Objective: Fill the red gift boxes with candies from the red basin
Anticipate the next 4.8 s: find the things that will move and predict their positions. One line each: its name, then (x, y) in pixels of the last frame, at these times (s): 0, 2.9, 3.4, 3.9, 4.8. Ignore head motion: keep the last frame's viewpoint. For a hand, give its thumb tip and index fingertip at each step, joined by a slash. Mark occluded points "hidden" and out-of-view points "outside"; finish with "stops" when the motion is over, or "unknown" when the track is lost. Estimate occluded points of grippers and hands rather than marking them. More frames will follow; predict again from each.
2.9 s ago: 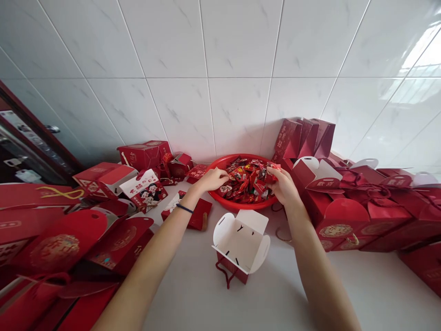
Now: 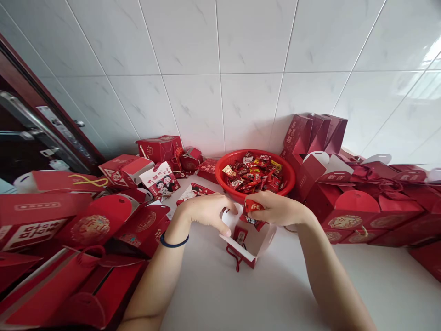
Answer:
red candy packets: (254, 211) (247, 239) (247, 239) hidden hidden
right hand: (251, 214)/(256, 217) (268, 212)/(281, 218) (266, 235)/(263, 207) (272, 233)/(267, 222) (281, 279)/(257, 239)

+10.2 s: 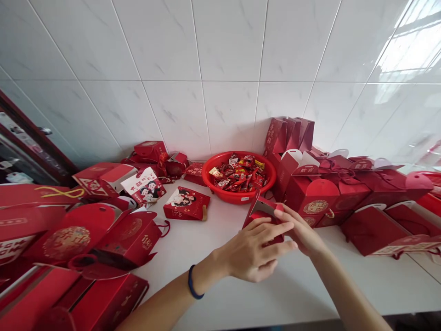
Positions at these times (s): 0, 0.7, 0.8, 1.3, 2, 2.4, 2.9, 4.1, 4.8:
red gift box with gold cord: (264, 221) (245, 225) (245, 225) (240, 228) (241, 222) stops
left hand: (275, 257)/(295, 250) (244, 212)/(247, 217) (242, 213)/(246, 215) (216, 233)/(236, 212) (228, 211)/(232, 196) (257, 180)/(254, 177) (243, 163)/(244, 166) (250, 192)/(255, 190) (229, 173)/(230, 174)
right hand: (274, 209)/(270, 212) (266, 237)/(249, 218) (265, 237)/(247, 223) (252, 244)/(257, 209) (262, 202)/(262, 191) (261, 166)/(262, 164) (261, 164)/(264, 163) (266, 159)/(268, 158) (265, 161)/(267, 159)

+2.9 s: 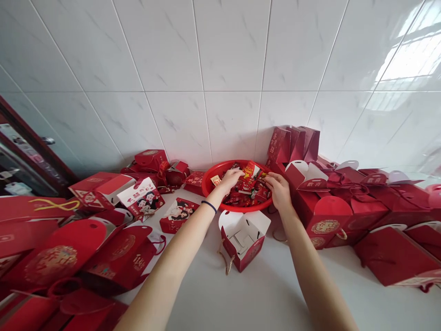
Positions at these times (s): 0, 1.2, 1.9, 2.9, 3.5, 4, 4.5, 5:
left hand: (245, 174)/(247, 177) (253, 206)/(258, 203) (231, 184)/(232, 184) (232, 193)/(236, 187) (240, 198)/(242, 190) (236, 193)/(243, 191) (237, 181)/(239, 176) (234, 170)/(234, 170)

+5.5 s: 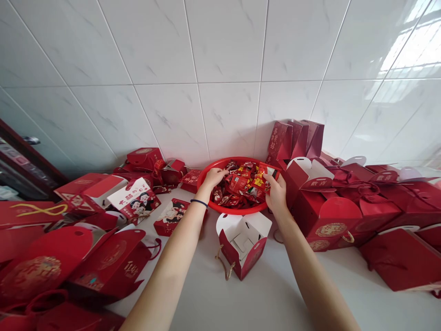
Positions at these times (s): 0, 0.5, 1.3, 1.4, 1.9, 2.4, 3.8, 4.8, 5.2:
red and yellow snack packet: (263, 178) (259, 179) (262, 178) (263, 178) (266, 176) (266, 176) (266, 193) (265, 194) (267, 190)
gold snack packet: hidden (232, 169) (253, 169) (254, 170) (254, 169) (253, 170) (242, 198) (240, 203) (238, 206)
left hand: (229, 172)/(224, 176) (219, 152)/(228, 158) (254, 190)/(258, 175) (247, 185)/(251, 170) (228, 191)/(228, 183) (224, 172)/(220, 169) (236, 187)/(237, 173) (241, 194)/(238, 172) (241, 193)/(243, 183)
right hand: (264, 174)/(267, 171) (260, 173)/(261, 170) (252, 175)/(253, 168) (249, 180)/(253, 170) (253, 178)/(259, 169) (251, 180)/(253, 171) (250, 208)/(247, 193) (251, 214)/(249, 194) (249, 207)/(252, 184)

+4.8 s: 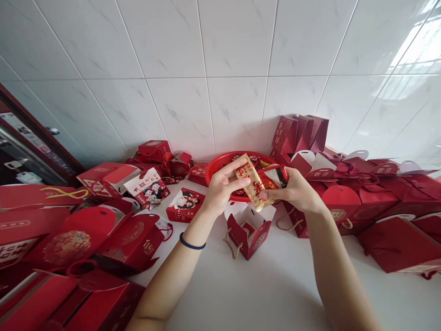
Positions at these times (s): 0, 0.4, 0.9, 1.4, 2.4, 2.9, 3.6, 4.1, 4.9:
red and yellow snack packet: (271, 178) (274, 176) (285, 171) (283, 172) (280, 175) (278, 175) (266, 175) (270, 168) (244, 213)
gold snack packet: (252, 182) (250, 185) (250, 207) (250, 224) hidden hidden (241, 228) (241, 228) hidden
left hand: (250, 179)/(247, 160) (249, 178)/(251, 171) (252, 196)/(253, 196) (249, 220)/(253, 219) (248, 215)/(250, 224) (247, 227)/(251, 232) unknown
right hand: (259, 195)/(257, 180) (258, 190)/(260, 171) (274, 166)/(278, 166) (272, 169)/(277, 169) (269, 173)/(270, 167) (267, 174)/(264, 165) (270, 166)/(267, 167) (277, 161)/(283, 164) (280, 163)/(281, 162)

